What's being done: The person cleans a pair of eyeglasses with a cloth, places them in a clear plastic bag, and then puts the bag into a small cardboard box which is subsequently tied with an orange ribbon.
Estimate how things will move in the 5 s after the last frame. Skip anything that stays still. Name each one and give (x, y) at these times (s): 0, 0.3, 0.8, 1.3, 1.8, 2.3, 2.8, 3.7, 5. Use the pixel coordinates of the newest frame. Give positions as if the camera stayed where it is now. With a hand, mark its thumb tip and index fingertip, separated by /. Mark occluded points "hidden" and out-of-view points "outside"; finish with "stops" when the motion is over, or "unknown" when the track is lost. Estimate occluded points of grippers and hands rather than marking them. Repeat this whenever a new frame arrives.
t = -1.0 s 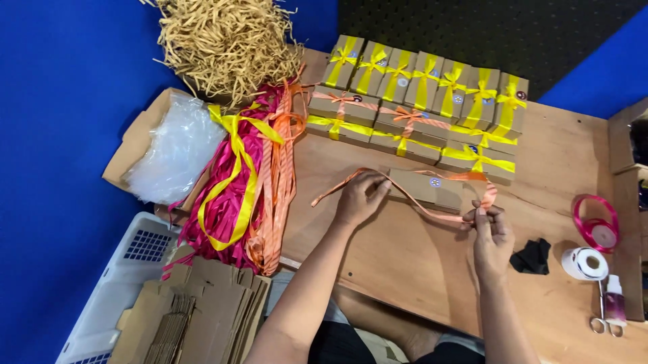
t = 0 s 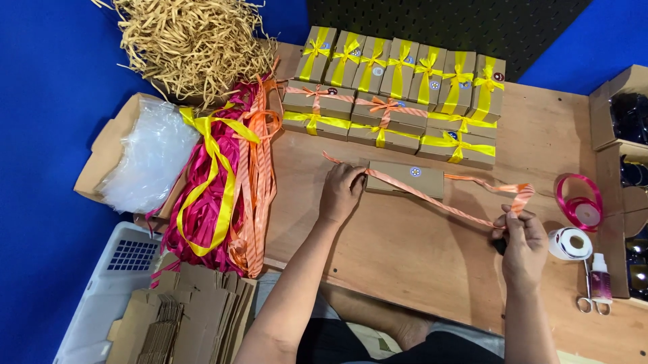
small brown cardboard box with round sticker: (405, 180) (405, 180) (405, 180) (405, 180) (400, 176) (410, 172) (411, 195) (411, 196) (421, 196)
orange striped ribbon: (476, 219) (482, 230) (483, 214) (481, 201) (496, 198) stops
left hand: (358, 179)/(365, 170) (358, 175)/(361, 171) (362, 178)/(357, 184) (363, 186)/(352, 195) (366, 187)/(358, 193) (368, 187)/(361, 192) (369, 185)/(363, 188) (357, 177)/(358, 156) (412, 199)/(421, 180)
right hand: (512, 213)/(507, 210) (524, 218)/(518, 213) (546, 219)/(545, 218) (503, 222)/(509, 215) (411, 200)/(417, 163) (424, 197)/(436, 155) (425, 216)/(430, 181) (429, 218)/(430, 185) (417, 196)/(418, 193)

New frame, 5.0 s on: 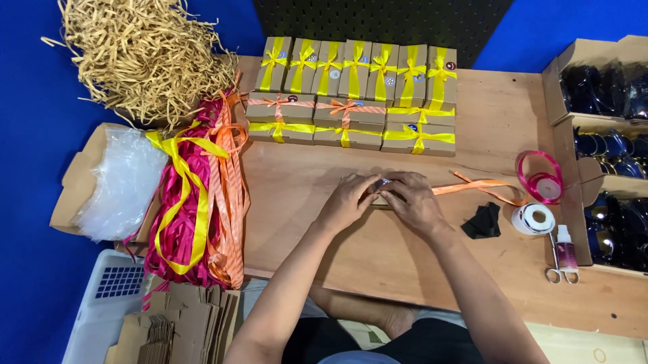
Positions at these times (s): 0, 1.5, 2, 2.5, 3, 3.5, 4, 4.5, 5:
orange striped ribbon: (454, 188) (425, 191) (425, 194) (440, 189) (376, 205) (367, 224) stops
left hand: (376, 196)/(382, 176) (371, 190)/(371, 192) (373, 192)/(371, 195) (373, 192)/(373, 194) (368, 207)/(373, 194) (360, 204)/(371, 194) (366, 196)/(366, 195) stops
right hand: (380, 193)/(381, 189) (409, 209)/(417, 181) (408, 211)/(415, 183) (391, 208)/(390, 205) (383, 205)/(378, 189) (393, 190)/(394, 182) (398, 195)/(401, 181) (384, 193)/(388, 184) (384, 185)/(386, 184)

